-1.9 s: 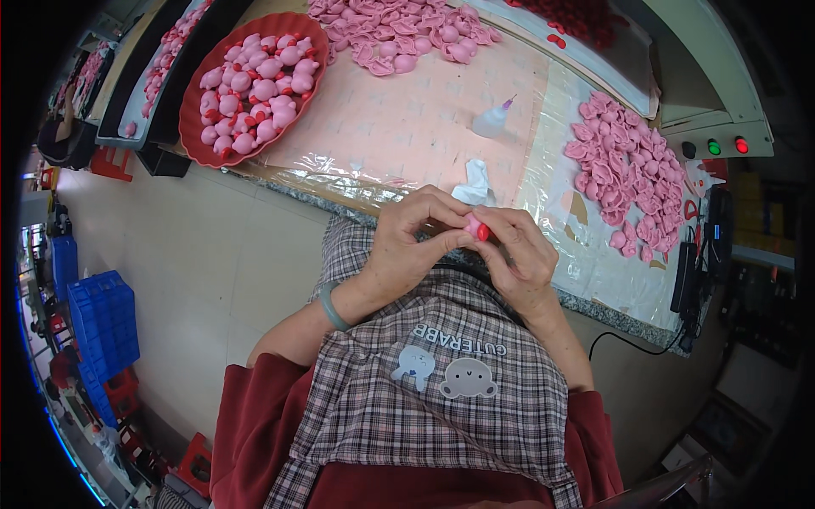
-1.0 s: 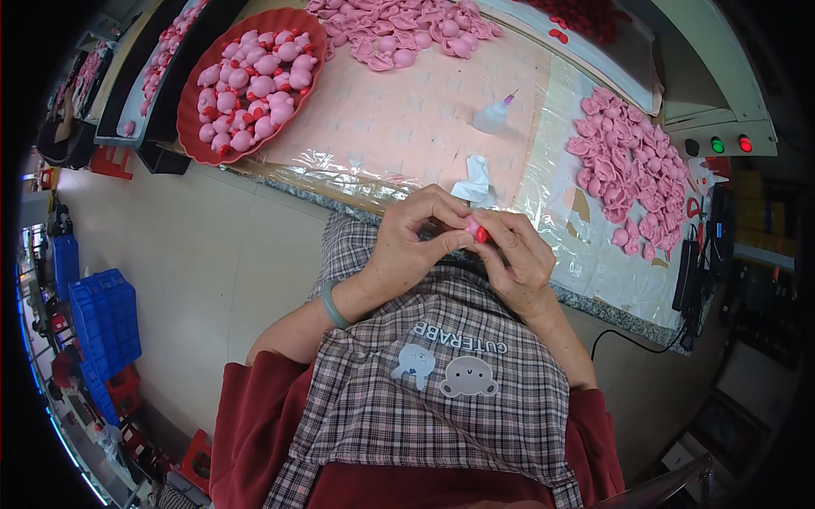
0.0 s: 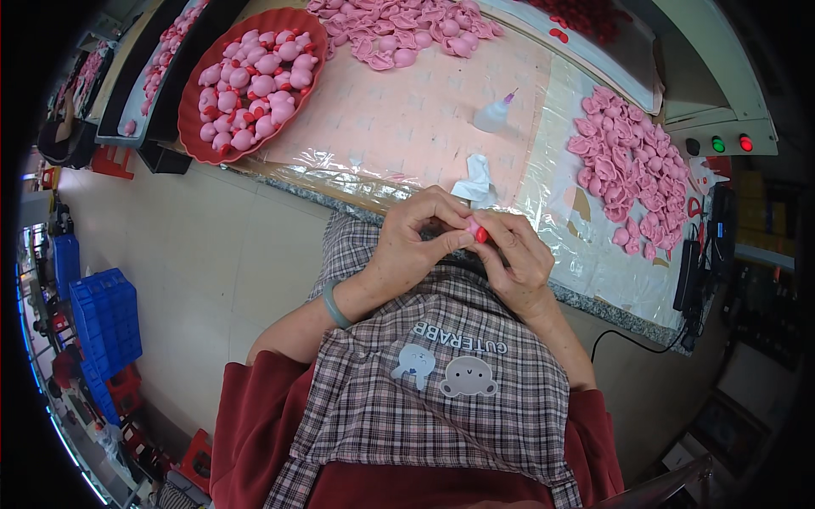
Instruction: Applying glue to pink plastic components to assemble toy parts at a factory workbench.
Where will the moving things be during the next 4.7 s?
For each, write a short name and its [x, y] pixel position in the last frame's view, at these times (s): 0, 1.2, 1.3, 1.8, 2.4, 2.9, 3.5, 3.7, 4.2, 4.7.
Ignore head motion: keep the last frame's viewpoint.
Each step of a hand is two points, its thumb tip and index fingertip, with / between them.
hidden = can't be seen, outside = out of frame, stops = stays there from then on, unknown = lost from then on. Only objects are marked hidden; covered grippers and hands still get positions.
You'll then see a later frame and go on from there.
left hand: [468, 236]/[463, 227] [469, 235]/[474, 207] [469, 234]/[474, 207] [469, 234]/[474, 209] [462, 226]/[467, 205] [468, 230]/[469, 217] [468, 231]/[469, 218] [468, 230]/[469, 216] [472, 227]/[468, 196] [467, 227]/[473, 199]
right hand: [476, 238]/[479, 213] [487, 234]/[494, 213] [488, 231]/[494, 214] [489, 226]/[492, 216] [471, 231]/[481, 194] [464, 238]/[477, 201] [467, 238]/[479, 202] [466, 236]/[479, 201] [474, 234]/[481, 200] [477, 235]/[487, 203]

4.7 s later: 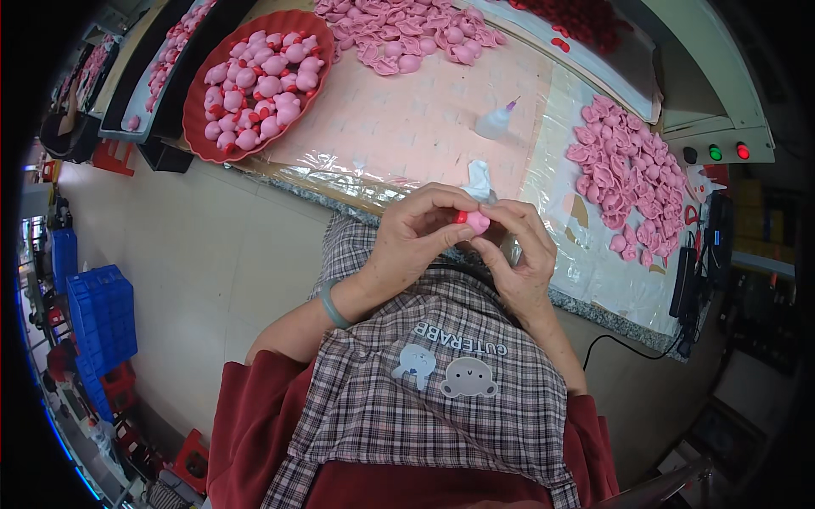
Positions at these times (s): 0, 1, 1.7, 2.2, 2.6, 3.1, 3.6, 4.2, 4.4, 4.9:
pink toy figure with red feet: [474, 221] [469, 225] [477, 227] [477, 231] [477, 232] [475, 227] [488, 226] [475, 221] [474, 219] [356, 121]
left hand: [468, 231]/[474, 204] [467, 234]/[473, 206] [471, 236]/[477, 212] [468, 240]/[465, 228] [469, 240]/[465, 230] [467, 235]/[466, 225] [476, 243]/[478, 216] [472, 235]/[478, 205] [469, 230]/[474, 205] [362, 133]/[357, 106]
right hand: [477, 239]/[488, 208] [486, 232]/[491, 214] [478, 236]/[488, 209] [477, 240]/[486, 215] [475, 242]/[484, 216] [474, 238]/[483, 214] [474, 243]/[489, 209] [478, 237]/[491, 206] [478, 231]/[486, 204] [505, 209]/[507, 176]

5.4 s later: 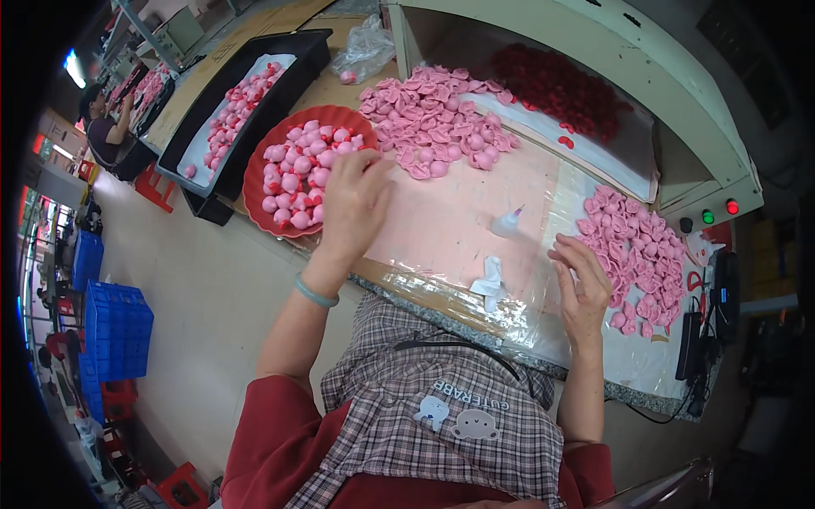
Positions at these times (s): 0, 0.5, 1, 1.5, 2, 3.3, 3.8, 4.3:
pink plastic half shell: hidden hidden [477, 154] [477, 249] [482, 284] stops
red plastic feet piece: [567, 141] [567, 141] [568, 144] [561, 227] [497, 282] [498, 286] stops
left hand: [386, 181]/[389, 160] [480, 169]/[492, 161] [478, 167]/[483, 151] [466, 240]/[482, 228] [482, 281]/[492, 266] [483, 287]/[489, 285] [480, 290]/[483, 286] [480, 293]/[484, 281]
right hand: [562, 264]/[559, 248] [581, 168]/[581, 154] [569, 146]/[569, 139] [561, 235]/[560, 218] [504, 290]/[503, 271] [493, 300]/[495, 284] [487, 301]/[494, 287] [492, 295]/[497, 282]

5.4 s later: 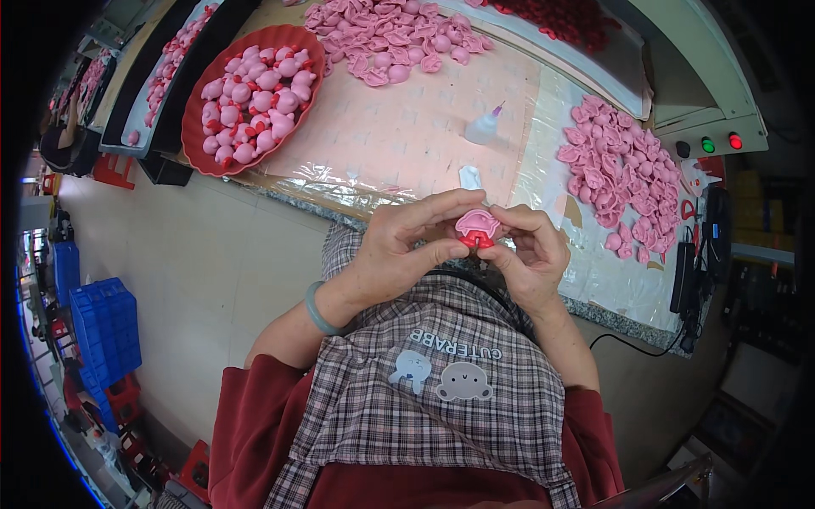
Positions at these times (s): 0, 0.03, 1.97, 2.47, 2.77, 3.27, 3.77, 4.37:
pink plastic half shell: [476, 223] [476, 223] [453, 202] [465, 213] stops
red plastic feet piece: [476, 239] [476, 239] [452, 219] [460, 231] stops
glue bottle with purple nozzle: [481, 129] [481, 129] [541, 174] [560, 202] [550, 224] [544, 229] [540, 229] [537, 228]
left hand: [466, 251]/[477, 191] [466, 250]/[478, 190] [433, 218]/[457, 175] [449, 236]/[471, 190] [456, 233]/[474, 195] [457, 234]/[477, 196] unknown
right hand: [473, 254]/[490, 210] [473, 253]/[490, 210] [535, 175]/[534, 144] [556, 206]/[570, 152] [559, 229]/[581, 164] [538, 241]/[578, 176] [531, 238]/[566, 176] [528, 238]/[561, 178]

